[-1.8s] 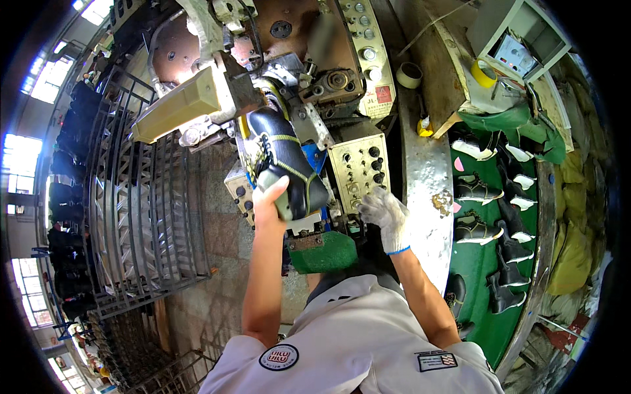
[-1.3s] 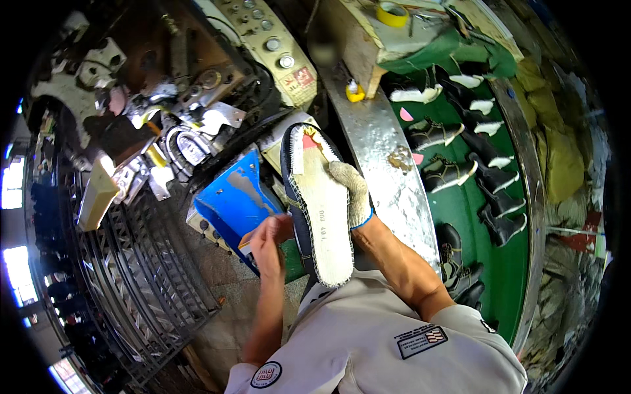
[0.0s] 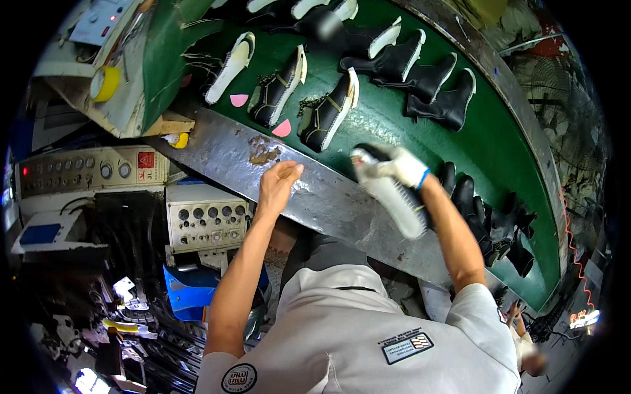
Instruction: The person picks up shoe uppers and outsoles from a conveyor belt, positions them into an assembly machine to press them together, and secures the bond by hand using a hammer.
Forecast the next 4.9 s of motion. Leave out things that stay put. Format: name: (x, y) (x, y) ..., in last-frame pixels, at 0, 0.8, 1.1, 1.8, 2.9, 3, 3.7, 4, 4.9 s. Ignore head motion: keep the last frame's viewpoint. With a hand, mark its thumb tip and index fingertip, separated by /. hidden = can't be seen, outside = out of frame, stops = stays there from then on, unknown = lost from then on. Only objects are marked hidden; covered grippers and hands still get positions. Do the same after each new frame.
black lace-up shoe with yellow stitching: (389, 192) (389, 178) stops
black lace-up shoe with yellow stitching: (328, 111) (336, 106) (343, 107) (259, 154) (181, 237) (163, 261) (165, 320) (156, 323) (153, 320)
pink half-round toe pad: (282, 129) (276, 126) (273, 125) (230, 161) (168, 218) (145, 230) hidden hidden hidden
left hand: (300, 168)/(296, 165) (281, 140)/(281, 133) (269, 123)/(262, 127) (224, 161)/(223, 160) (135, 262)/(148, 274) (127, 289)/(139, 285) (161, 315)/(162, 311) (161, 321)/(159, 314) (161, 318)/(162, 305)
right hand: (376, 172)/(370, 146) (313, 129)/(329, 134) (326, 134)/(343, 132) (304, 178)/(310, 140) (241, 250)/(223, 205) (224, 286)/(203, 232) (166, 297)/(169, 296) (159, 307)/(160, 299) (153, 305)/(156, 303)

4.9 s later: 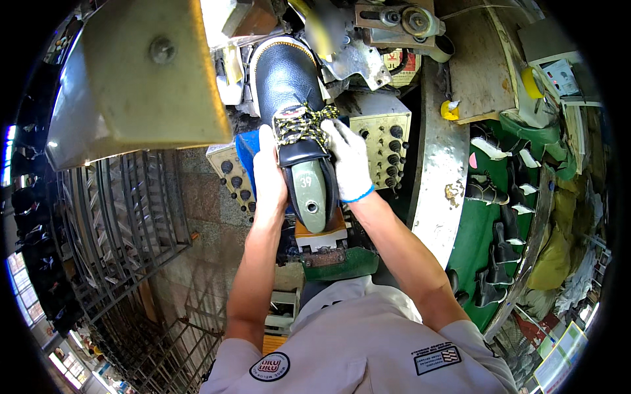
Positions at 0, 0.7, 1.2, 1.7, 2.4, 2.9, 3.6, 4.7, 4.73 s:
black lace-up shoe with yellow stitching: (294, 128) (287, 128) (290, 123) (294, 126) (290, 126) (290, 129) (290, 142) (286, 132) (286, 132)
left hand: (261, 130)/(297, 131) (252, 131)/(282, 126) (254, 127)/(280, 124) (261, 129)/(286, 128) (255, 131)/(283, 127) (252, 158)/(246, 157) (258, 164)/(256, 153) (316, 160)/(272, 147) (317, 160)/(272, 146)
right hand: (323, 124)/(314, 123) (316, 128)/(323, 110) (320, 122)/(311, 116) (321, 125)/(309, 125) (320, 124)/(309, 133) (328, 142)/(324, 133) (426, 198)/(415, 187) (441, 214)/(431, 204) (440, 213)/(430, 203)

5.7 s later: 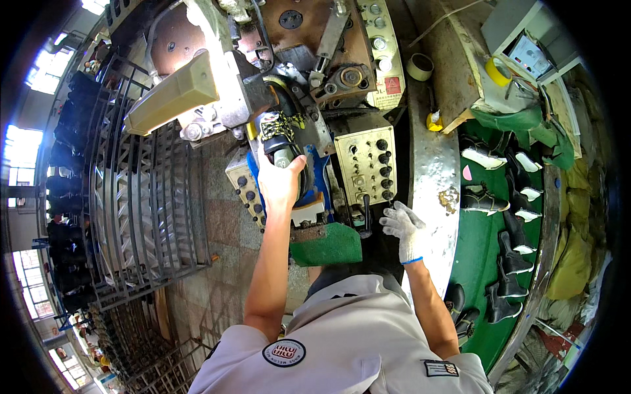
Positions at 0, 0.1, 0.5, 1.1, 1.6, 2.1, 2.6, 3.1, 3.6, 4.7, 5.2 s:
black lace-up shoe with yellow stitching: (281, 136) (277, 135) (327, 187) (384, 221) (391, 245) (390, 250) (395, 258) (399, 266) (406, 279) (425, 280) (421, 274)
pink half-round toe pad: hidden hidden (334, 111) (398, 171) (405, 199) (396, 207) (404, 219) (406, 230) (414, 245) hidden hidden
left hand: (300, 159)/(279, 148) (293, 161)/(277, 149) (299, 225)/(338, 183) (342, 184)/(346, 175) (389, 163)/(405, 173) (390, 181)/(401, 188) (403, 200)/(411, 205) (422, 194)/(428, 212) (431, 231)/(436, 229) (458, 239)/(456, 233) (450, 238)/(448, 230)
right hand: (401, 210)/(396, 204) (399, 209)/(393, 203) (395, 163)/(347, 152) (407, 207)/(396, 179) (416, 236)/(402, 204) (410, 244)/(397, 210) (418, 222)/(398, 215) (418, 239)/(404, 229) (430, 237)/(412, 234) (450, 264)/(432, 242) (455, 245)/(434, 227)

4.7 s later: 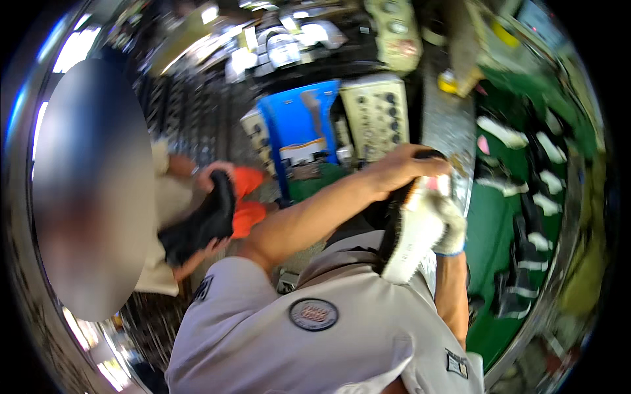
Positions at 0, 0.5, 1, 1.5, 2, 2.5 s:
black lace-up shoe with yellow stitching: (412, 222) (409, 219) (414, 209) (424, 208) (425, 212) (473, 258)
left hand: (443, 169)/(445, 169) (434, 168)/(436, 165) (432, 161)/(434, 158) (445, 158)/(449, 156) (456, 167)/(461, 164) (446, 207)/(444, 205)
right hand: (440, 205)/(422, 181) (448, 186)/(427, 168) (449, 175)/(428, 153) (460, 173)/(441, 154) (466, 180)/(449, 162) (491, 227)/(483, 230)

